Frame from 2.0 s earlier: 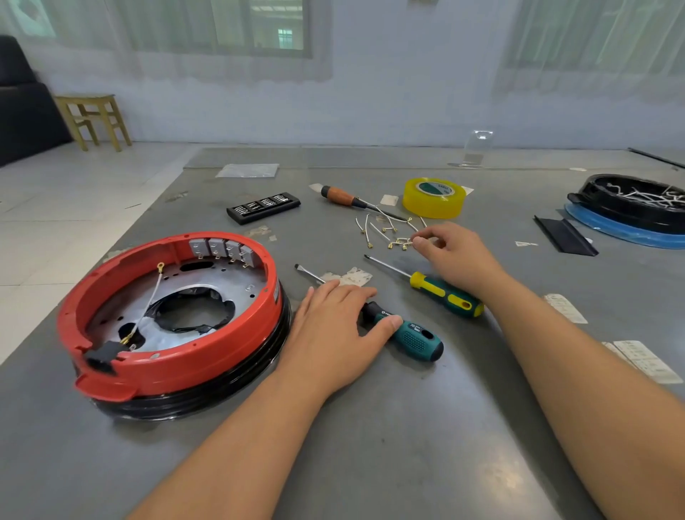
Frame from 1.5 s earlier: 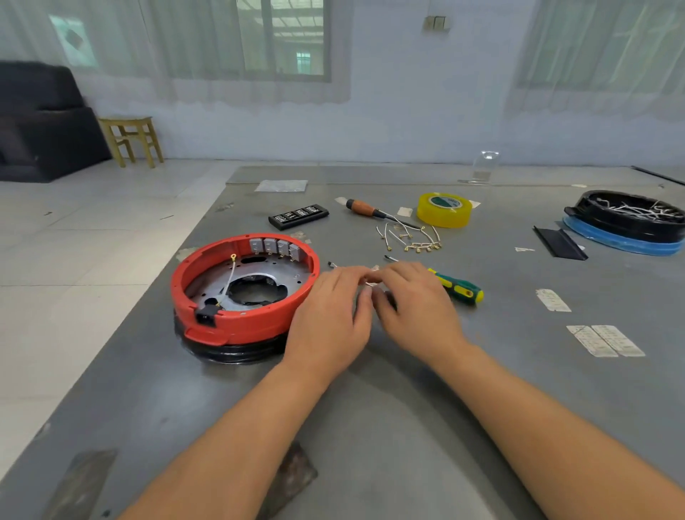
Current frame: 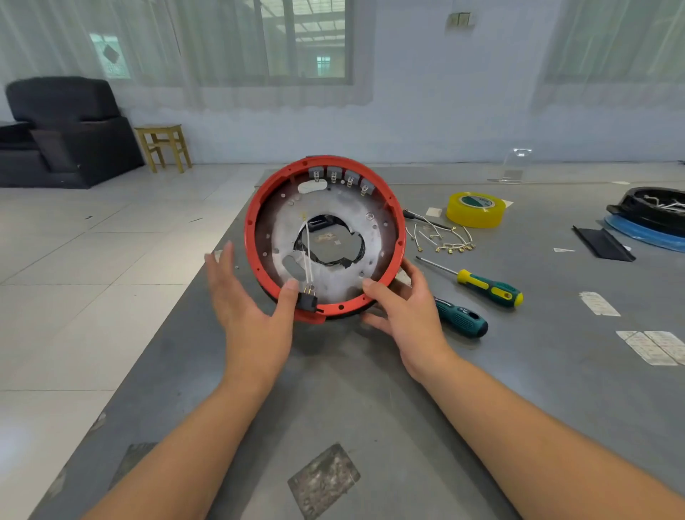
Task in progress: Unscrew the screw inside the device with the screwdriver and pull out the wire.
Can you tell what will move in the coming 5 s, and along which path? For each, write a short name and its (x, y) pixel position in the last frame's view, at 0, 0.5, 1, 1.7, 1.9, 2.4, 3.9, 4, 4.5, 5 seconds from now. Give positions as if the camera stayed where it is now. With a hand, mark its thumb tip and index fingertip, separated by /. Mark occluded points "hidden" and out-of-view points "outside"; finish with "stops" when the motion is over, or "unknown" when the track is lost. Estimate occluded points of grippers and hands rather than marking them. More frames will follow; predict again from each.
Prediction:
round red and black appliance base: (325, 239) (323, 240) (324, 241) (315, 238) (320, 231) (315, 232) (290, 228) (292, 227) (297, 229) (297, 229)
teal-handled flathead screwdriver: (441, 309) (441, 309) (441, 309) (441, 309) (441, 309) (441, 309) (396, 301) (395, 300) (389, 296) (389, 301)
left hand: (295, 280)/(237, 243) (293, 300)/(280, 288) (301, 306)/(279, 289) (282, 286)/(279, 288) (282, 283)/(281, 281) (306, 291)/(311, 291) (277, 291)/(277, 283) (278, 293)/(279, 284) (284, 298)/(283, 290) (286, 301)/(286, 294)
right hand: (364, 283)/(389, 256) (376, 273)/(382, 238) (327, 285)/(336, 293) (363, 277)/(387, 262) (363, 276)/(372, 265) (356, 274)/(358, 262) (395, 308)/(388, 294) (398, 304)/(391, 295) (396, 296)/(390, 291) (395, 299)/(389, 297)

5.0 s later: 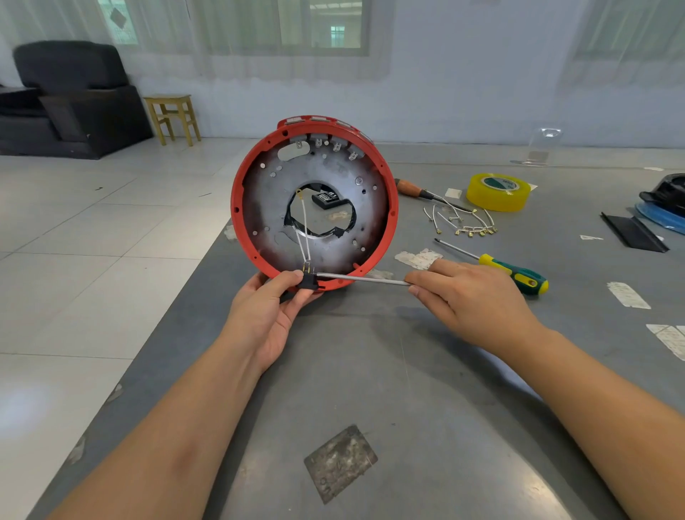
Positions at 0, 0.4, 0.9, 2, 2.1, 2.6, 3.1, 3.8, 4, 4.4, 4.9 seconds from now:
round red and black appliance base: (314, 205) (310, 203) (300, 200) (322, 202) (323, 203) (303, 197) (306, 196) (291, 196) (289, 195) (293, 198) (280, 197)
teal-handled flathead screwdriver: (409, 283) (405, 289) (404, 285) (415, 280) (414, 279) (403, 289) (407, 286) (400, 300) (407, 300) (400, 310) (409, 294)
left hand: (302, 278)/(301, 272) (301, 277)/(296, 271) (298, 274)/(299, 272) (304, 281)/(304, 267) (305, 281)/(305, 267) (299, 278)/(301, 273) (302, 276)/(274, 262) (304, 280)/(258, 260) stops
right hand: (416, 281)/(408, 279) (410, 290)/(401, 285) (411, 285)/(401, 280) (424, 273)/(415, 273) (424, 273)/(416, 273) (409, 287)/(405, 287) (415, 282)/(408, 283) (402, 296)/(402, 301) (408, 298)/(400, 294) (397, 309)/(371, 287) (405, 297)/(385, 278)

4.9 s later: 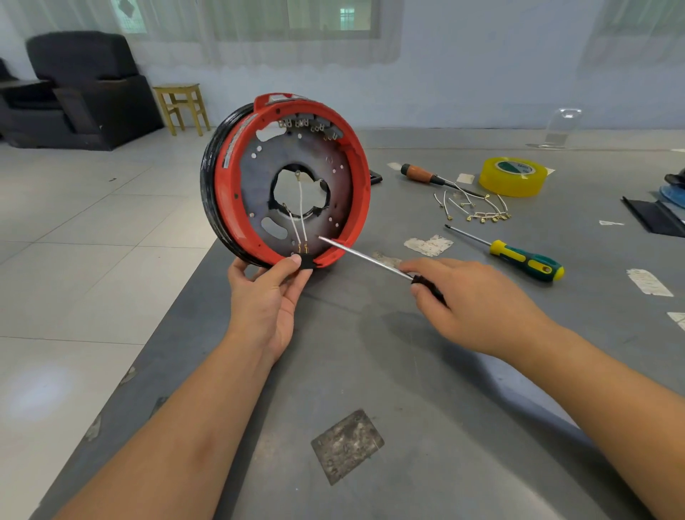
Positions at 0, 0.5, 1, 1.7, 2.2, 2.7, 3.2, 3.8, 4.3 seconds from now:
round red and black appliance base: (287, 182) (316, 184) (322, 190) (316, 191) (306, 187) (295, 183) (307, 188) (295, 185) (302, 186)
teal-handled flathead screwdriver: (417, 280) (417, 272) (415, 267) (411, 274) (408, 283) (404, 288) (409, 277) (393, 292) (421, 280)
left hand: (300, 260)/(265, 249) (305, 265)/(299, 255) (301, 273)/(307, 263) (305, 272)/(306, 260) (301, 272)/(306, 263) (301, 269)/(305, 259) (300, 268)/(296, 260) (300, 266)/(296, 259) (293, 255)/(286, 252)
right hand: (414, 284)/(394, 264) (426, 266)/(419, 268) (425, 260)/(432, 269) (420, 267)/(426, 277) (416, 281)/(419, 288) (410, 285)/(408, 290) (417, 273)/(431, 285) (397, 294)/(412, 304) (428, 279)/(433, 287)

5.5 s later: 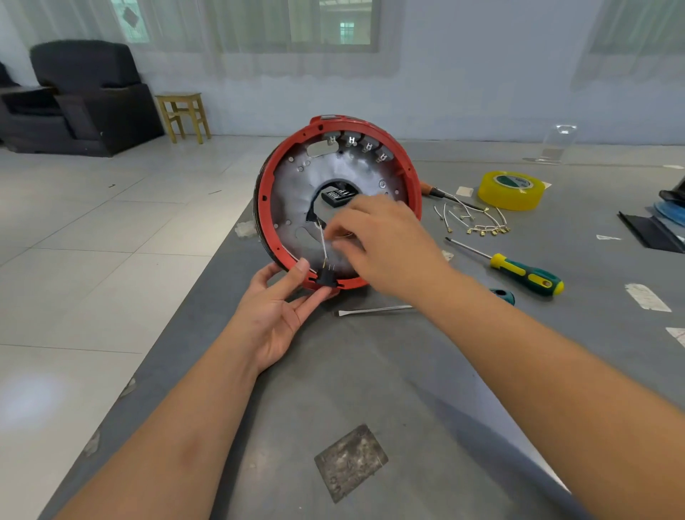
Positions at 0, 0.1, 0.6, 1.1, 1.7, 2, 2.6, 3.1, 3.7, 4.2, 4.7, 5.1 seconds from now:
round red and black appliance base: (337, 202) (340, 202) (343, 203) (340, 203) (319, 201) (307, 200) (300, 197) (304, 197) (304, 197) (303, 198) (313, 193) (293, 191)
short white wire with ring terminal: hidden hidden hidden (297, 230) (415, 161) (426, 235) (400, 236) (397, 232) (404, 211) stops
left hand: (306, 262)/(296, 256) (308, 264)/(294, 255) (311, 265)/(297, 257) (313, 267)/(298, 259) (307, 264)/(283, 257) (300, 258)/(279, 258) (297, 255)/(281, 257) (299, 257)/(279, 256) (297, 255)/(284, 255) (296, 255)/(291, 259) (304, 264)/(305, 262) (305, 269)/(309, 261)
right hand: (339, 239)/(333, 235) (316, 231)/(313, 225) (295, 242)/(301, 234) (303, 230)/(308, 235) (417, 157)/(412, 165) (431, 225)/(424, 236) (418, 220)/(413, 225) (397, 262)/(400, 259) (386, 240)/(397, 232) (385, 253)/(386, 241) (350, 251)/(358, 241) (346, 257)/(361, 228)

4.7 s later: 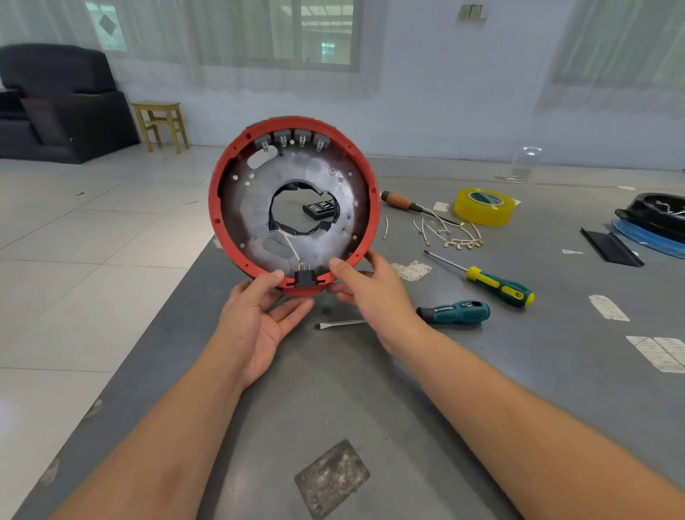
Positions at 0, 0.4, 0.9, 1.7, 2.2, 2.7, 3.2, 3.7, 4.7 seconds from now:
round red and black appliance base: (294, 206) (275, 203) (278, 204) (289, 208) (311, 213) (327, 220) (333, 222) stops
teal-handled flathead screwdriver: (422, 315) (422, 315) (422, 315) (419, 316) (426, 290) (424, 268) (424, 256) (422, 251) (415, 250)
left hand: (285, 276)/(285, 274) (286, 281)/(289, 273) (291, 281)/(289, 271) (291, 282)/(279, 271) (299, 289)/(286, 274) (304, 291)/(291, 274) stops
right hand: (331, 263)/(339, 254) (327, 269)/(343, 241) (331, 271)/(344, 241) (420, 321)/(421, 312) (433, 294)/(427, 278) (429, 264)/(422, 261) (426, 251)/(416, 251) (418, 249)/(431, 240) (412, 250)/(435, 236)

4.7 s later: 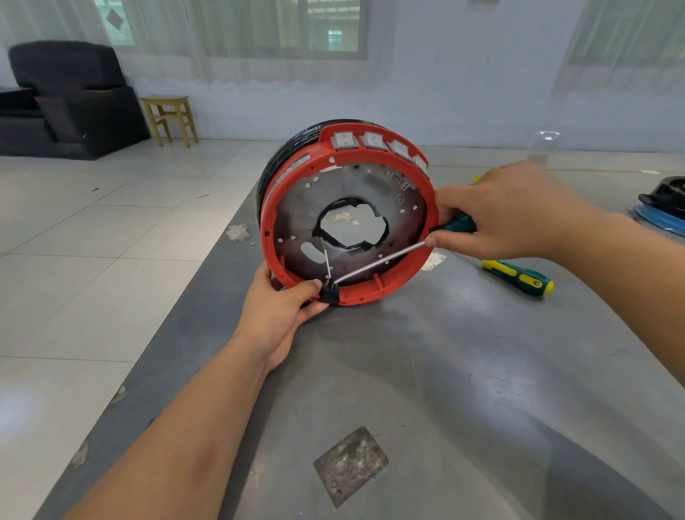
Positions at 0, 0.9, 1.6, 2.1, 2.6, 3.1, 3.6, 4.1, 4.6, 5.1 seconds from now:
round red and black appliance base: (347, 213) (317, 201) (328, 205) (332, 201) (352, 204) (360, 208) (341, 200) (353, 217) (346, 221) (355, 272)
teal-handled flathead screwdriver: (431, 238) (422, 259) (452, 276) (444, 314) (417, 320) stops
left hand: (320, 285)/(306, 262) (315, 284)/(306, 269) (304, 263)/(297, 258) (294, 255)/(299, 255) (293, 252)/(303, 254) (293, 249)/(301, 256) (284, 246)/(296, 257) (285, 227)/(296, 259) (269, 226)/(275, 254) (288, 251)/(289, 257)
right hand: (429, 237)/(452, 223) (423, 258)/(446, 251) (458, 274)/(465, 272) (447, 317)/(450, 309) (403, 284)/(403, 280) (335, 266)/(315, 284) (326, 282)/(309, 288) (330, 297)/(331, 272) (354, 286)/(369, 276) (288, 302)/(315, 285)

